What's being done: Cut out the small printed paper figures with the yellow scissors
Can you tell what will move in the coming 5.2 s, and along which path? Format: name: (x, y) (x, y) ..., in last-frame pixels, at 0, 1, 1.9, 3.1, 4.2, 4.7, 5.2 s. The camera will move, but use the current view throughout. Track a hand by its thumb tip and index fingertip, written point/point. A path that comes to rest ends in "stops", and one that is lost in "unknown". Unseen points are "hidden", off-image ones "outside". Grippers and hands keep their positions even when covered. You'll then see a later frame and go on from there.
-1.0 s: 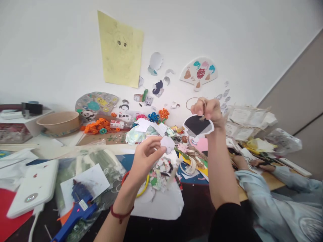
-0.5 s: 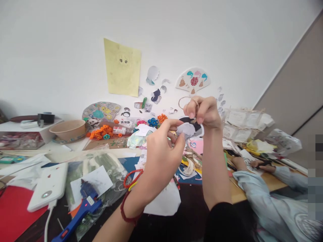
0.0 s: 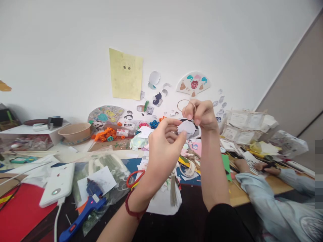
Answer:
fan-shaped pendant with cord loop and tassel: (192, 129) (189, 126) (176, 120) (173, 129) (178, 128) (224, 163) (185, 142)
small white paper figure cutout: (187, 128) (188, 127) (176, 122) (173, 130) (178, 129) hidden hidden
left hand: (187, 132)/(182, 126) (185, 130)/(177, 115) (178, 124)/(165, 114) (174, 97)/(175, 99) (153, 131)/(155, 131) (160, 145)/(162, 145) (159, 146)/(158, 148)
right hand: (193, 121)/(197, 124) (195, 119)/(198, 122) (179, 125)/(178, 129) (176, 132)/(176, 137) (185, 127)/(182, 132) (218, 161)/(216, 163) (185, 140)/(182, 145)

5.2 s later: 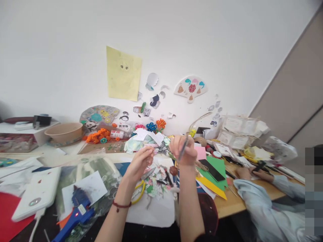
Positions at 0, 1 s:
fan-shaped pendant with cord loop and tassel: (184, 148) (158, 130)
left hand: (155, 151)/(154, 153) (145, 132)/(141, 124)
right hand: (184, 147)/(180, 151) (160, 134)/(163, 143)

